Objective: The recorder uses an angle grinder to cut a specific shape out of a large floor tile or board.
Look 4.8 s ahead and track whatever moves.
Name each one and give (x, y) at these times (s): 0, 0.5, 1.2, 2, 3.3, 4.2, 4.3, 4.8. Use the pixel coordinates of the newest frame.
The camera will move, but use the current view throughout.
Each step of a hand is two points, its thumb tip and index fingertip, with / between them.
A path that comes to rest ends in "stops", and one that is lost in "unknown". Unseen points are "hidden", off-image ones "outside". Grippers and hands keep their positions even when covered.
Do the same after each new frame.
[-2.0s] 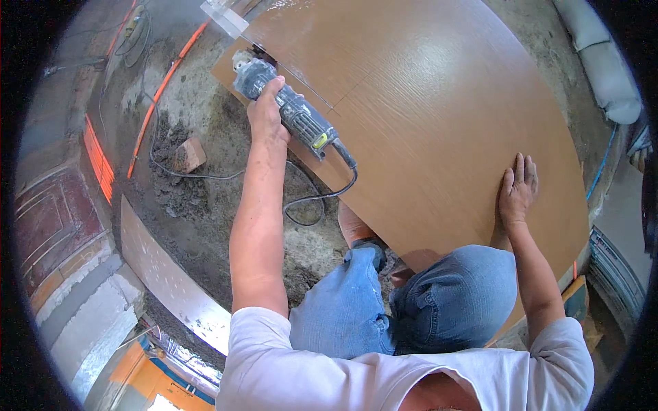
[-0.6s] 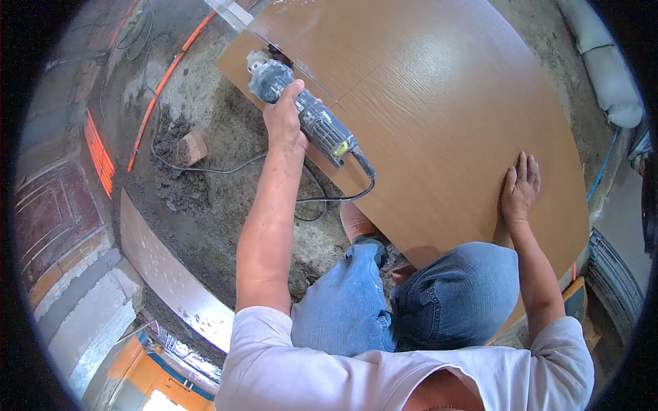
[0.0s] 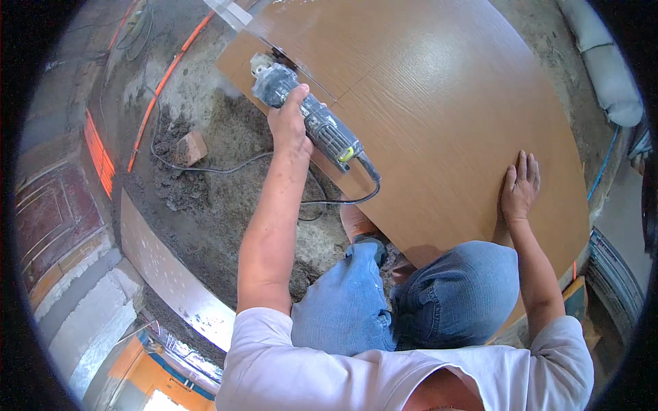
gray angle grinder with red disc: (304, 110) (309, 116) (314, 121) (319, 126) (333, 142) (338, 149) stops
left hand: (305, 87)/(304, 91) (311, 93)/(309, 95) (316, 97)/(312, 100) (321, 103)/(318, 104) (336, 119)/(333, 119) (341, 126)/(336, 126) stops

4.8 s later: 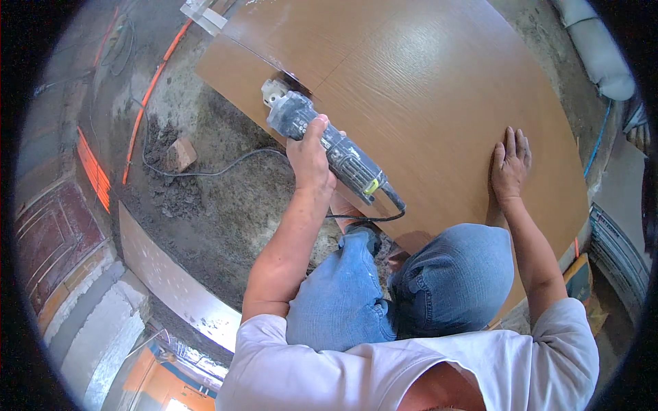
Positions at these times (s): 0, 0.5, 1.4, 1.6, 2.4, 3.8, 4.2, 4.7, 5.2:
gray angle grinder with red disc: (322, 141) (321, 140) (195, 143) (76, 194) (156, 85) outside outside stops
left hand: (323, 119)/(319, 118) (322, 120)/(319, 119) (169, 122)/(197, 103) (37, 191)/(67, 140) (127, 85)/(169, 53) unknown

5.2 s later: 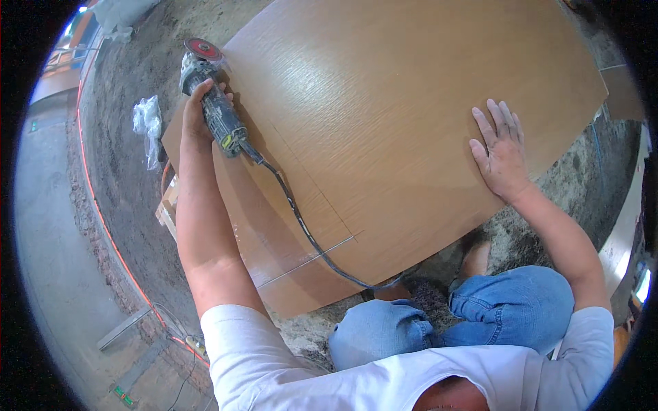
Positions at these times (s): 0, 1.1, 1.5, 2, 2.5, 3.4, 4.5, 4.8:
gray angle grinder with red disc: (214, 103) (215, 103) (215, 104) (219, 106) (220, 108) (221, 113) stops
left hand: (209, 80)/(222, 85) (213, 80)/(219, 83) (213, 80)/(219, 83) (216, 82)/(221, 84) (217, 85)/(224, 88) (219, 89)/(225, 93) stops
right hand: (477, 143)/(478, 111) (478, 142)/(479, 110) (478, 141)/(480, 109) (477, 141)/(478, 109) (477, 139)/(479, 107) (475, 133)/(476, 100) (466, 114)/(464, 82) (464, 109)/(463, 78)

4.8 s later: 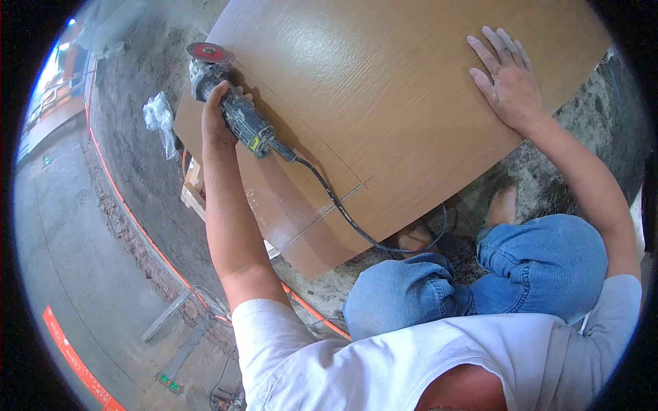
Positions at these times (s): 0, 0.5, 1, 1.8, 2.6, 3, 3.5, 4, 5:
right hand: (478, 71)/(473, 38) (474, 60)/(467, 27) (469, 50)/(460, 16) (456, 37)/(449, 4) (442, 22)/outside (437, 15)/outside (428, 5)/outside (435, 16)/outside (430, 16)/outside

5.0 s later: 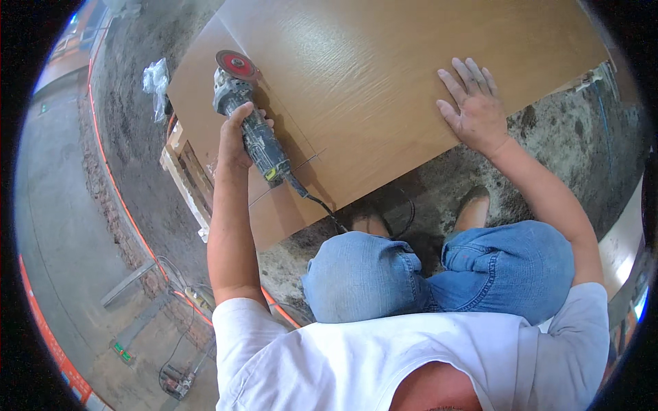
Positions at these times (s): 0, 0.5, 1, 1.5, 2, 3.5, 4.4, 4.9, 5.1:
left hand: (248, 106)/(256, 108) (248, 108)/(257, 111) (249, 112)/(259, 116) (248, 114)/(256, 116) (247, 114)/(259, 118) stops
right hand: (445, 102)/(444, 71) (442, 92)/(439, 60) (436, 79)/(434, 49) (431, 73)/(432, 41) (426, 64)/(428, 34) (433, 49)/(434, 35) (448, 32)/(444, 31) (440, 26)/(435, 25) (439, 22)/(432, 22)

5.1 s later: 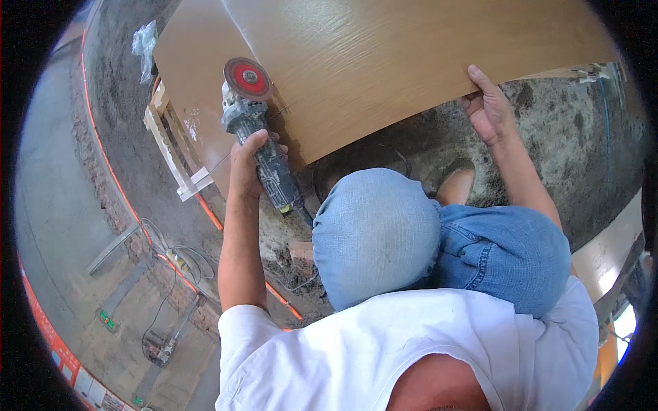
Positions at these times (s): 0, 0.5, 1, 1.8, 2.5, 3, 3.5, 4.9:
right hand: (473, 69)/(466, 63) (471, 59)/(464, 52) (468, 53)/(459, 47) (463, 45)/(456, 40) (464, 42)/(457, 37) (466, 47)/(459, 40) (474, 66)/(466, 58) (472, 53)/(463, 45)

